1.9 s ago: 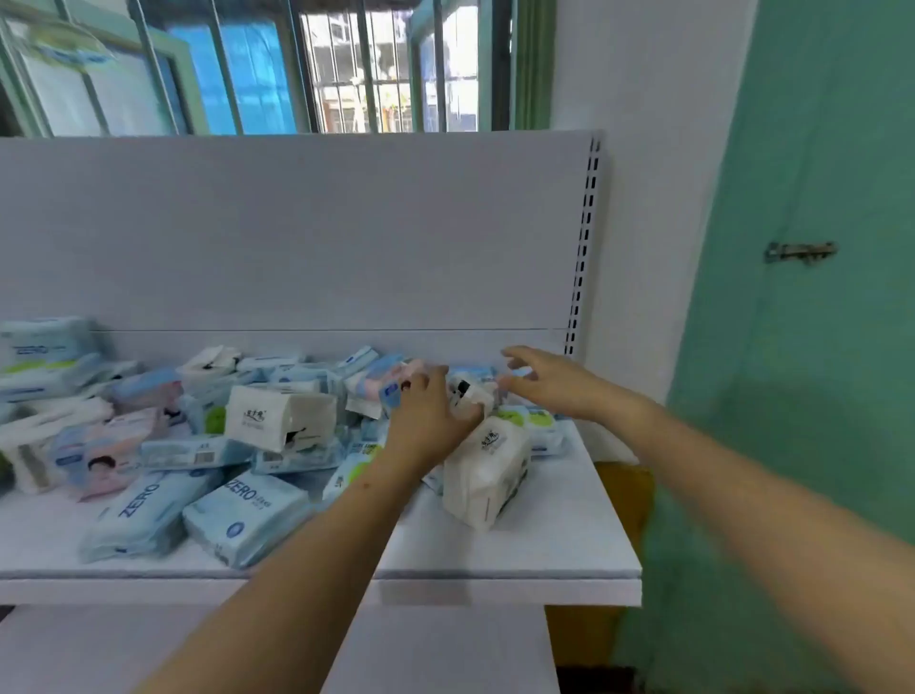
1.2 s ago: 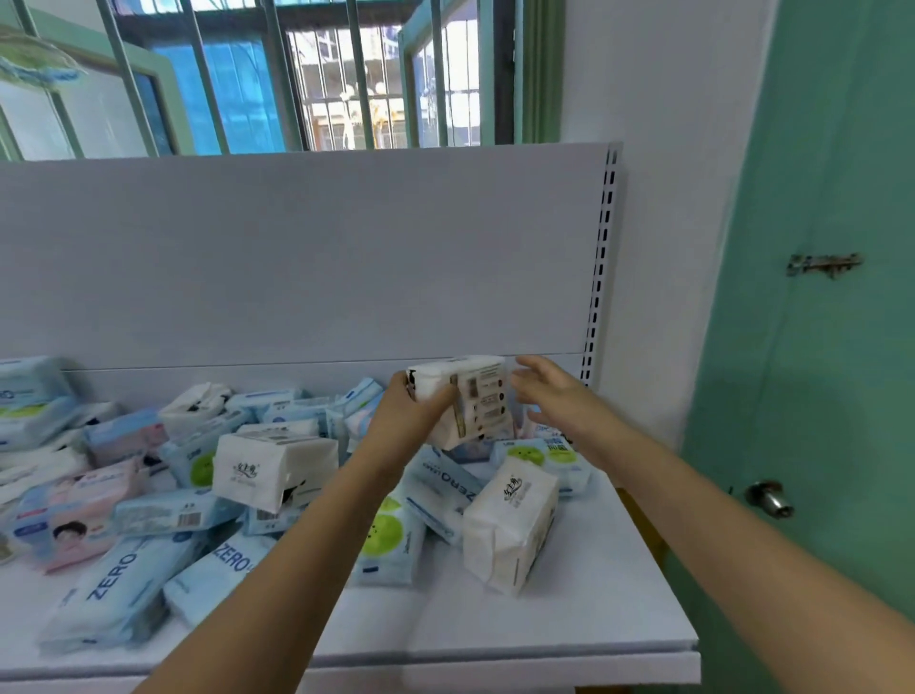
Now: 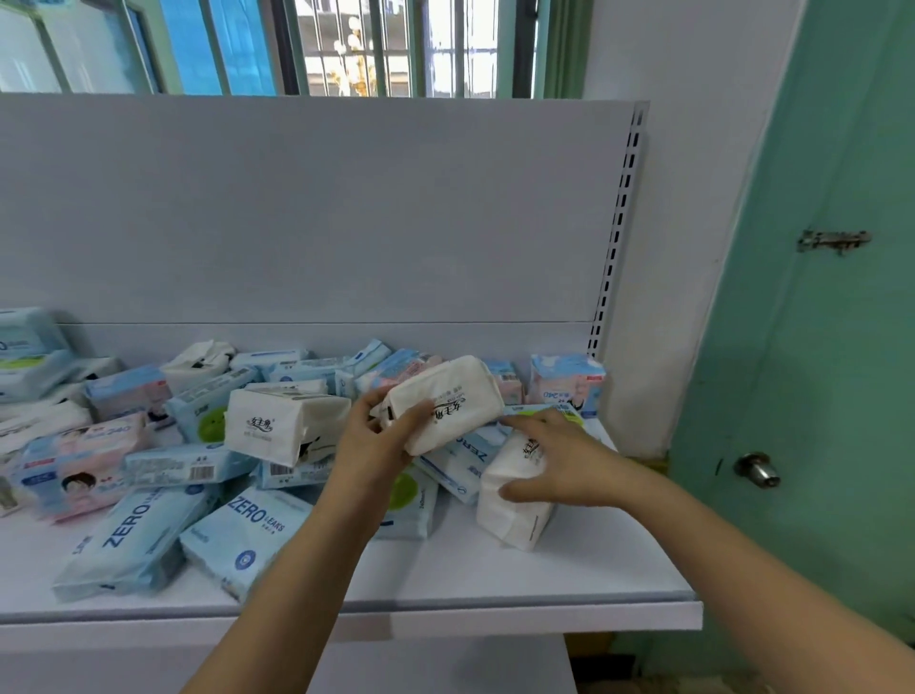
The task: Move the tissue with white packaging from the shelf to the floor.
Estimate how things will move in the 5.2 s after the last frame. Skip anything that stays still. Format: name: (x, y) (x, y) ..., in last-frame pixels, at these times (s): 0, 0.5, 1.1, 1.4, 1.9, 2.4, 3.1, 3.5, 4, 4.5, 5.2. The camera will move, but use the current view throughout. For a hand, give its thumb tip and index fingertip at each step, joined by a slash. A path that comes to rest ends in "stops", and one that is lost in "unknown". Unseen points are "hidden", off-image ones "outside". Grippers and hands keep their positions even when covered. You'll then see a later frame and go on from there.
white tissue pack: (442, 403) (434, 411) (473, 419) (489, 423) (479, 429) (174, 558) hidden hidden hidden outside outside
white tissue pack: (518, 489) (555, 360) (475, 358) (492, 357) (464, 354) (112, 451) hidden hidden hidden outside outside
left hand: (429, 403)/(401, 387) (439, 422)/(408, 383) (488, 437)/(418, 346) (492, 436)/(435, 345) (491, 391)/(399, 316) (122, 512)/outside unknown
right hand: (496, 486)/(498, 408) (554, 346)/(576, 308) (534, 338)/(511, 317) (525, 347)/(503, 354) (489, 354)/(468, 348) (143, 463)/(138, 436) unknown

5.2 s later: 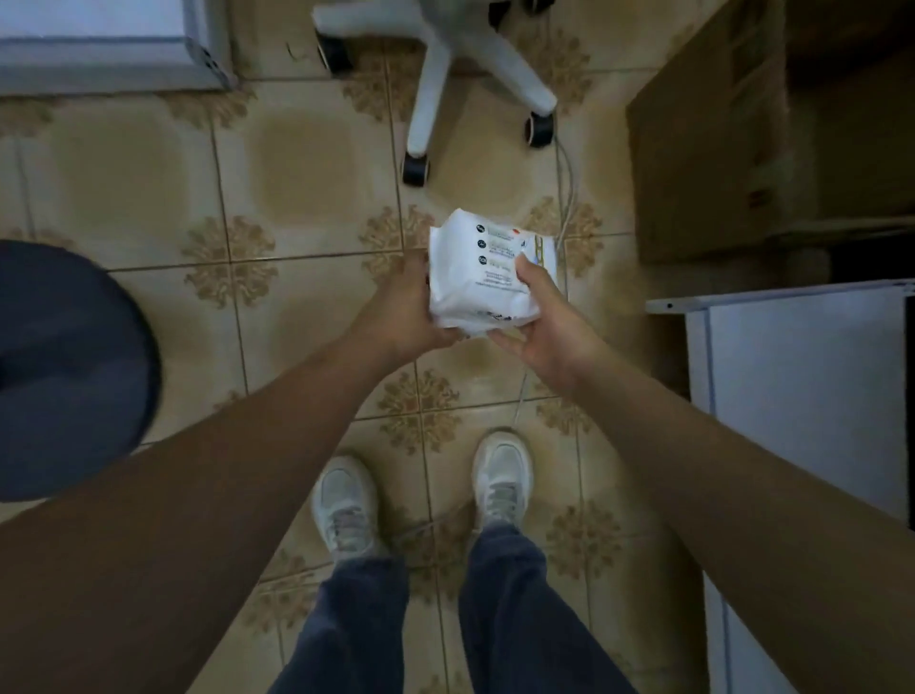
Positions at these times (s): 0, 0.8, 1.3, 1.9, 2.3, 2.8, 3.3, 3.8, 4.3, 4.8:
white tissue pack: (479, 326) (482, 274) (484, 240) (484, 240) (484, 240) (469, 267) (470, 275) (473, 270) (673, 101) hidden
white tissue pack: (490, 270) (494, 247) (436, 245) (461, 292) (414, 284) (407, 286) (413, 287) (415, 282) hidden hidden
left hand: (478, 338)/(440, 261) (507, 281)/(481, 243) (475, 265)/(407, 233) (432, 272)/(426, 278) (405, 265)/(395, 282) (395, 277)/(390, 277) (403, 276)/(386, 291) (407, 264)/(370, 255) outside unknown
right hand: (512, 262)/(496, 268) (504, 253)/(499, 246) (453, 244)/(466, 242) (478, 278)/(463, 285) (457, 276)/(461, 291) (472, 298)/(485, 238) (479, 298)/(486, 251) (487, 245)/(513, 208) unknown

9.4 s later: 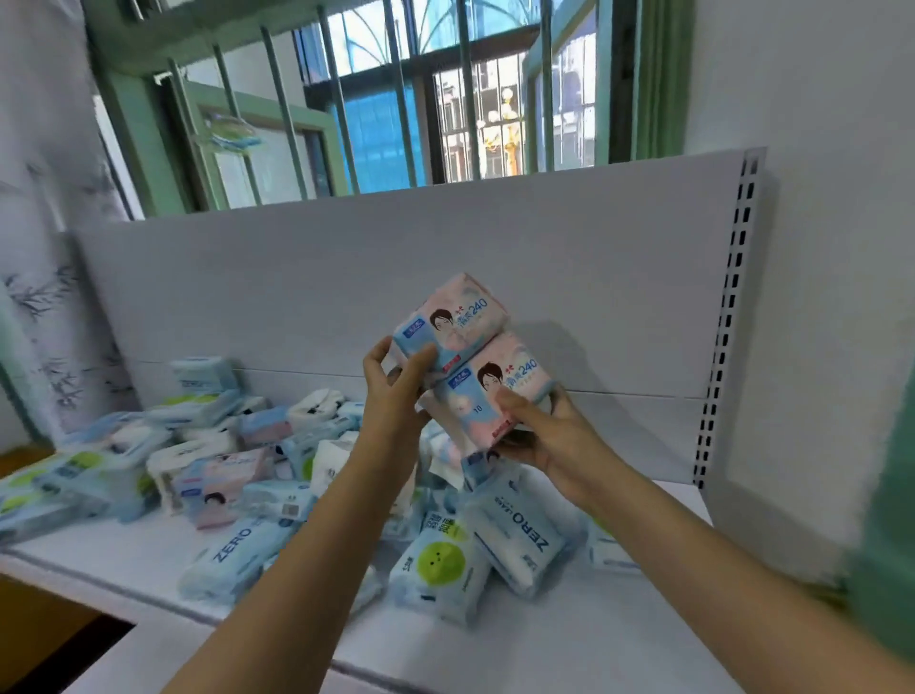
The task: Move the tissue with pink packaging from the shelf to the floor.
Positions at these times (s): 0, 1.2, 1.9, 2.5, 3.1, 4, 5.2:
pink tissue pack: (450, 326) outside outside outside outside outside outside
pink tissue pack: (493, 389) outside outside outside outside outside outside
left hand: (437, 351)/(407, 340) outside outside outside outside outside outside
right hand: (495, 396)/(512, 382) outside outside outside outside outside outside

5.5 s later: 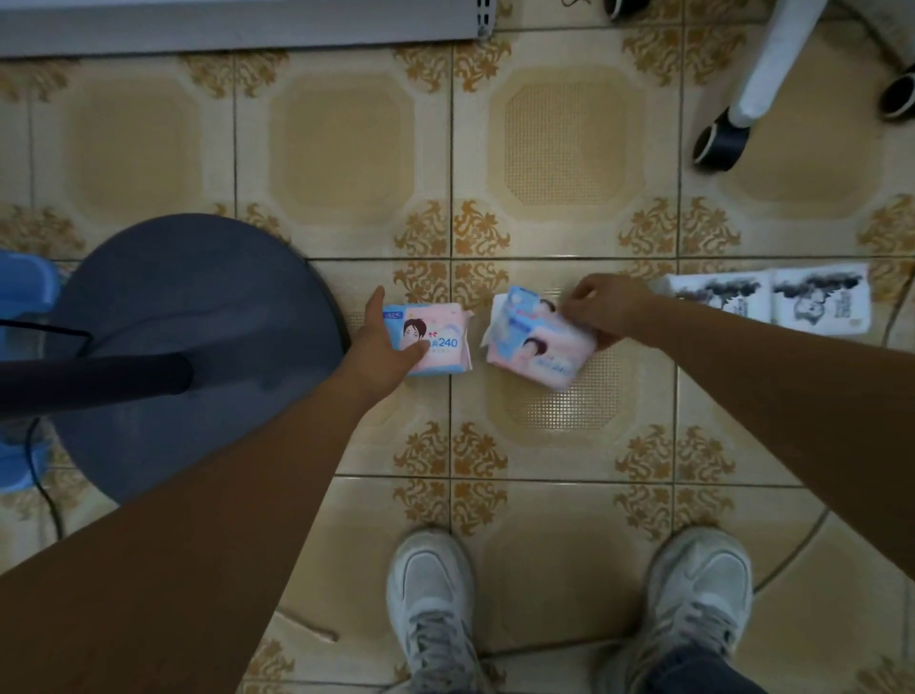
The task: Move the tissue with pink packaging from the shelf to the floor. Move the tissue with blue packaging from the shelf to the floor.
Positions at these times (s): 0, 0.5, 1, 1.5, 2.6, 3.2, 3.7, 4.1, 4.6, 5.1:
pink tissue pack: (540, 339) (514, 325) (524, 321) hidden hidden hidden hidden hidden hidden hidden
pink tissue pack: (426, 338) (433, 329) (443, 326) hidden hidden hidden hidden hidden hidden hidden
left hand: (425, 340)/(379, 285) (428, 336)/(399, 291) (436, 315)/(384, 259) unknown
right hand: (558, 307)/(567, 313) (542, 359)/(514, 286) (534, 334)/(554, 242) unknown

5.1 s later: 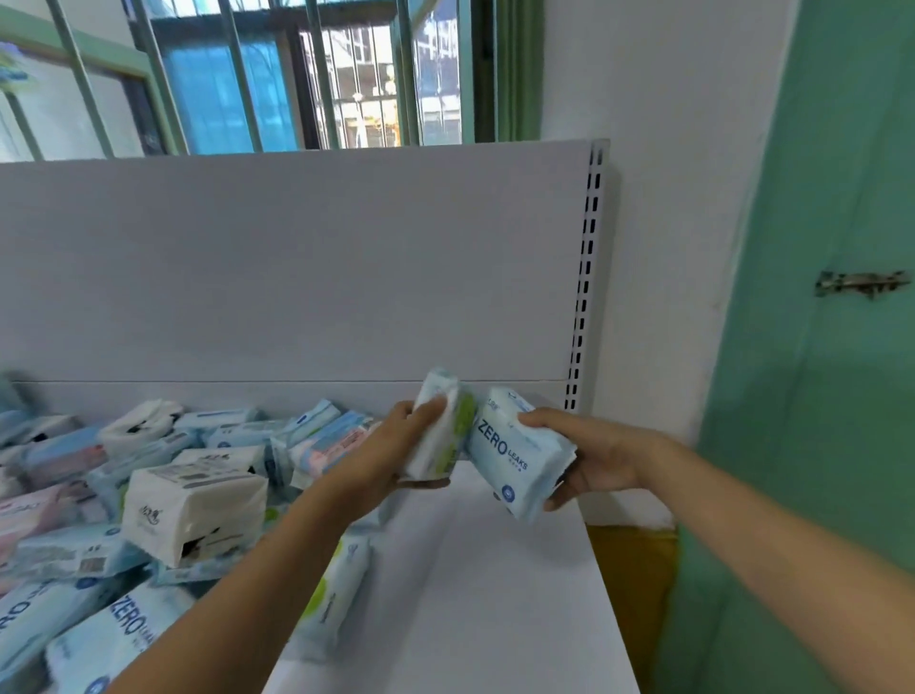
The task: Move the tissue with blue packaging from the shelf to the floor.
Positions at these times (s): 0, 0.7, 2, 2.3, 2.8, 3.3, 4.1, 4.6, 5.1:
blue ZERO tissue pack: (518, 451) (520, 404) (484, 445) (479, 444) (486, 427) (500, 418) outside hidden hidden
blue tissue pack with green circles: (439, 425) (430, 378) (450, 490) (454, 489) (470, 472) hidden hidden hidden hidden
left hand: (444, 400)/(444, 415) (418, 419)/(404, 372) (439, 468)/(451, 431) (455, 455)/(469, 438) (455, 386)/(473, 432) (490, 410)/(485, 410) outside unknown
right hand: (517, 421)/(503, 454) (525, 375)/(509, 400) (459, 397)/(457, 415) (458, 403)/(446, 451) (503, 380)/(491, 420) (505, 388)/(506, 389) outside unknown

